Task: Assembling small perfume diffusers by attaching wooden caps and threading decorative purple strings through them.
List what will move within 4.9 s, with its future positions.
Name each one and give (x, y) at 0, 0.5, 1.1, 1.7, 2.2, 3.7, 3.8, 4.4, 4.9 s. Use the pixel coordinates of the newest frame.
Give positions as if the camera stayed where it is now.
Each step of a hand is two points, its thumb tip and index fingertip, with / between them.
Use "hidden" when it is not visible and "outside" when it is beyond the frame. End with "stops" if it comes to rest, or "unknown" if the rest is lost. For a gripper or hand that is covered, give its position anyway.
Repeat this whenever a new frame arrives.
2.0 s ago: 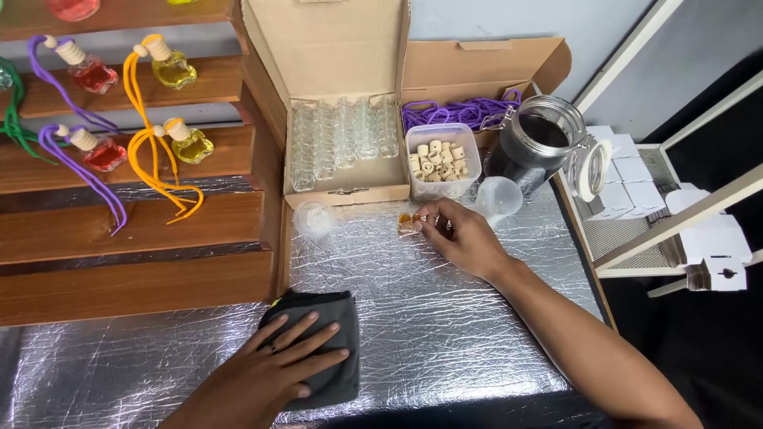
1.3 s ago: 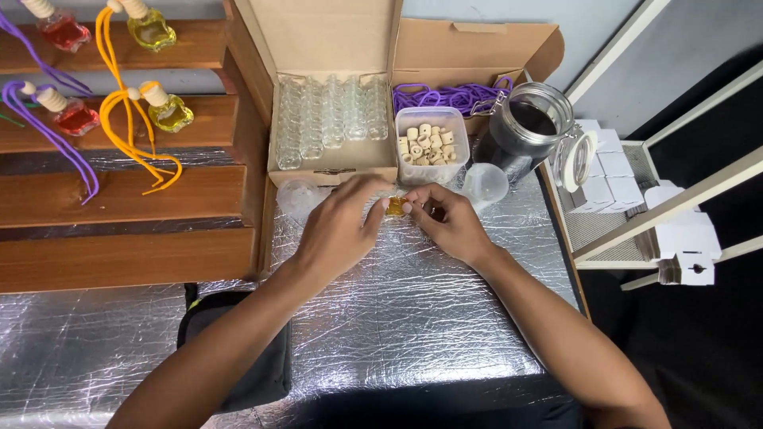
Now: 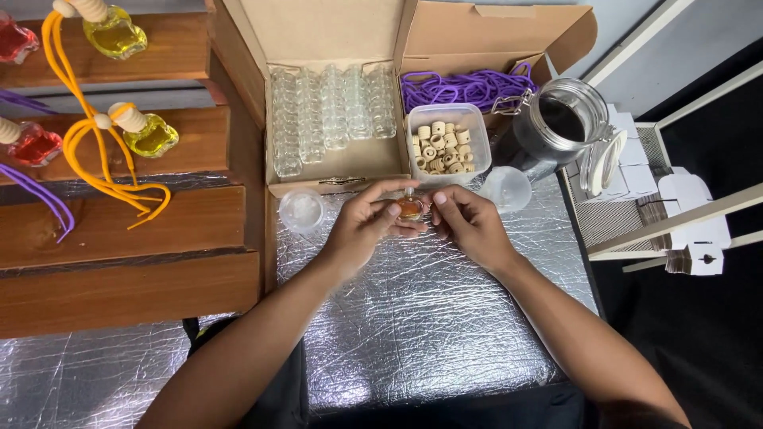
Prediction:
small glass bottle of amber perfume: (410, 207) (413, 228) (416, 232) (409, 225) (415, 233) (412, 209) (423, 231) (416, 220) (408, 212)
wooden cap: hidden hidden hidden hidden hidden (441, 139) (438, 141) (458, 212) (439, 225)
left hand: (402, 205)/(417, 182) (404, 225)/(424, 202) (409, 232)/(426, 208) (402, 219)/(416, 196) (406, 231)/(425, 209) (405, 208)/(417, 192) (418, 228)/(435, 214) (406, 217)/(422, 196) (396, 208)/(410, 186)
right hand: (436, 194)/(425, 212) (434, 197)/(426, 214) (432, 199)/(424, 214) (464, 184)/(450, 187) (453, 143)/(449, 136) (442, 144)/(433, 139) (453, 138)/(443, 135) (472, 221)/(443, 208) (447, 236)/(425, 220)

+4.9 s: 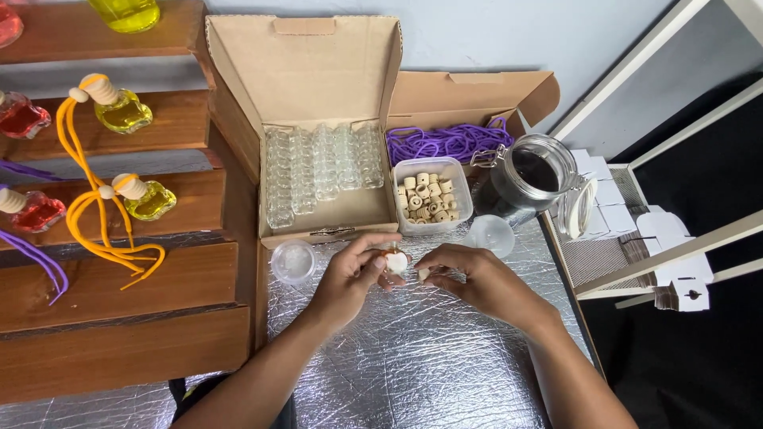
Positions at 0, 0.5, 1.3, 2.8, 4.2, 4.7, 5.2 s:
small glass bottle of amber perfume: (395, 262) (394, 260) (388, 254) (379, 245) (386, 269) (377, 270) (372, 261)
wooden cap: (424, 274) (411, 286) (411, 296) (416, 281) (424, 274) (407, 266) (411, 267)
left hand: (382, 259)/(396, 236) (383, 260)/(395, 236) (375, 253)/(388, 230) (369, 245)/(378, 220) (377, 268)/(391, 246) (369, 268)/(382, 246) (361, 264)/(374, 239)
right hand: (433, 285)/(411, 270) (422, 303)/(406, 280) (422, 307)/(404, 286) (425, 295)/(409, 274) (425, 291)/(414, 260) (412, 279)/(402, 262) (412, 288)/(407, 264)

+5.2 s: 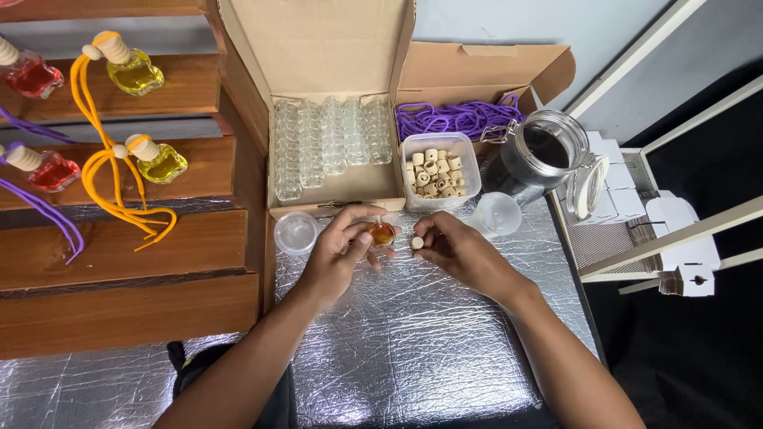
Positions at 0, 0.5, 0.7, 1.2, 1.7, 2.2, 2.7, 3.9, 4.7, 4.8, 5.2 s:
small glass bottle of amber perfume: (380, 234) (375, 227) (396, 257) (394, 251) (378, 228) (386, 238) (380, 224) (400, 251) (400, 250) (394, 240) (388, 233)
purple string: hidden hidden hidden hidden hidden (425, 173) (396, 256) (375, 294) (363, 325) stops
left hand: (369, 235)/(382, 212) (364, 231)/(376, 206) (384, 258)/(406, 239) (382, 252)/(400, 234) (365, 231)/(378, 209) (375, 238)/(391, 215) (374, 225)/(380, 205) (392, 249)/(408, 232) (389, 249)/(406, 231) (384, 241)/(397, 220) (376, 236)/(391, 214)
right hand: (419, 262)/(414, 239) (423, 254)/(422, 223) (432, 236)/(432, 215) (456, 149)/(456, 137) (443, 131)/(446, 124) (429, 226)/(428, 223) (414, 353)/(419, 349) (431, 272)/(424, 265) (424, 294)/(414, 293) (427, 282)/(422, 280) (435, 264)/(437, 263)

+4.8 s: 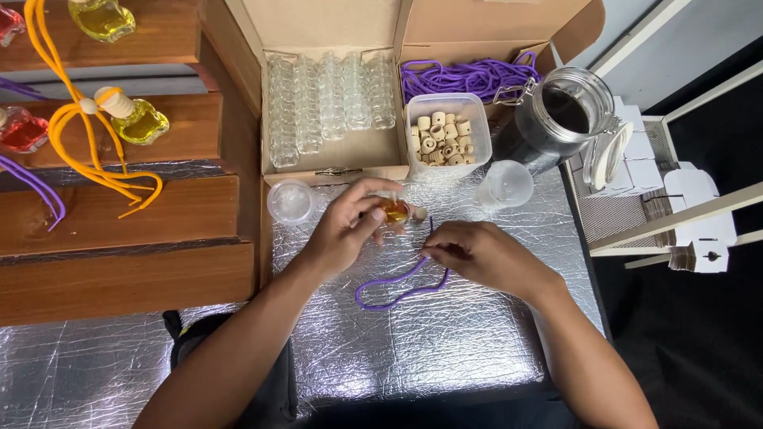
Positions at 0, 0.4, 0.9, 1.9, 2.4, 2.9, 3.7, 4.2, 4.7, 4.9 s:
wooden cap: (420, 214) (420, 214) (420, 214) (421, 216) (419, 223) (419, 228) (418, 231) (414, 226) (406, 220) (402, 220)
left hand: (383, 212)/(398, 190) (375, 207)/(391, 183) (374, 204)/(391, 183) (365, 211)/(394, 192) (394, 231)/(419, 220) (407, 232)/(420, 223) (413, 238)/(419, 224) (408, 236)/(412, 219) (399, 230)/(415, 215) (391, 222)/(412, 209)
right hand: (428, 256)/(423, 253) (437, 237)/(440, 235) (435, 234)/(441, 235) (425, 228)/(428, 209) (429, 229)/(424, 217) (424, 239)/(427, 213) (427, 226)/(433, 217) (435, 213)/(435, 209) (431, 224)/(429, 221) (432, 225)/(430, 222)

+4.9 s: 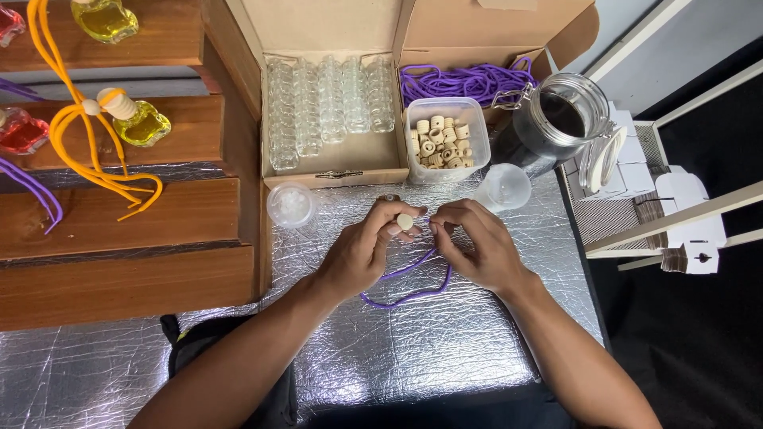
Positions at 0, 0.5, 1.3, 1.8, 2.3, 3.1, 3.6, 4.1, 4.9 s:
wooden cap: (404, 222) (406, 224) (414, 228) (415, 233) (416, 234) (415, 230) (414, 223) (414, 222) (424, 223)
purple string: (367, 302) (366, 302) (365, 304) (362, 316) (363, 318) (365, 317) (368, 311) (369, 310) (384, 307)
left hand: (394, 224)/(415, 211) (393, 228)/(413, 215) (409, 238)/(416, 216) (415, 250)/(415, 230) (417, 250)/(416, 231) (415, 245)/(414, 225) (405, 229)/(404, 218) (401, 225)/(403, 222) (399, 225)/(403, 218)
right hand: (434, 226)/(432, 223) (429, 229)/(428, 226) (426, 228)/(420, 221) (420, 235)/(411, 221) (418, 235)/(409, 220) (420, 228)/(412, 213) (424, 228)/(420, 211) stops

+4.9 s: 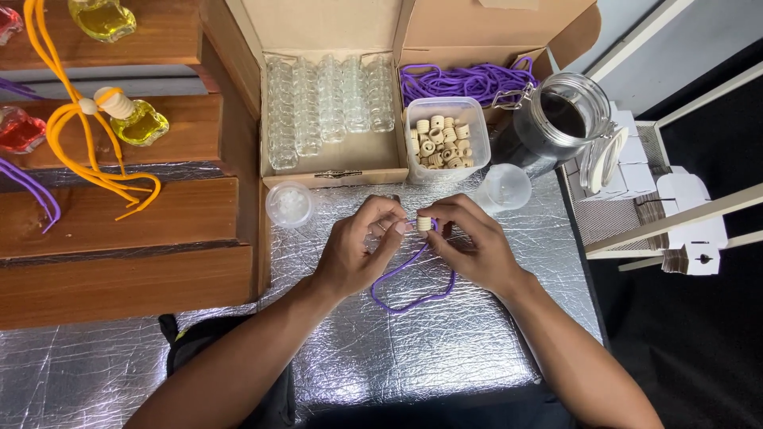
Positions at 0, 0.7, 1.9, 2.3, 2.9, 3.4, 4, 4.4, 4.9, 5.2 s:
wooden cap: (424, 223) (426, 222) (438, 214) (438, 213) (445, 208) (449, 206) (448, 209) (420, 231) (389, 194) (374, 181)
purple string: (384, 306) (389, 307) (408, 293) (411, 290) (417, 262) (434, 238) (440, 232) (428, 243) (412, 215) (391, 218)
left hand: (400, 225)/(403, 218) (406, 227)/(417, 218) (407, 246)/(423, 211) (404, 256)/(422, 211) (404, 270)/(428, 206) (401, 280)/(433, 207) (408, 268)/(432, 209) (417, 241)/(412, 215) (389, 209)/(397, 178) (375, 195)/(379, 168)
right hand: (425, 231)/(419, 213) (429, 230)/(423, 211) (439, 220)/(434, 202) (441, 219)/(437, 200) (446, 214)/(442, 195) (449, 212)/(447, 192) (447, 214)/(446, 195) (425, 237)/(417, 219) (421, 239)/(413, 228) (403, 301)/(391, 306)

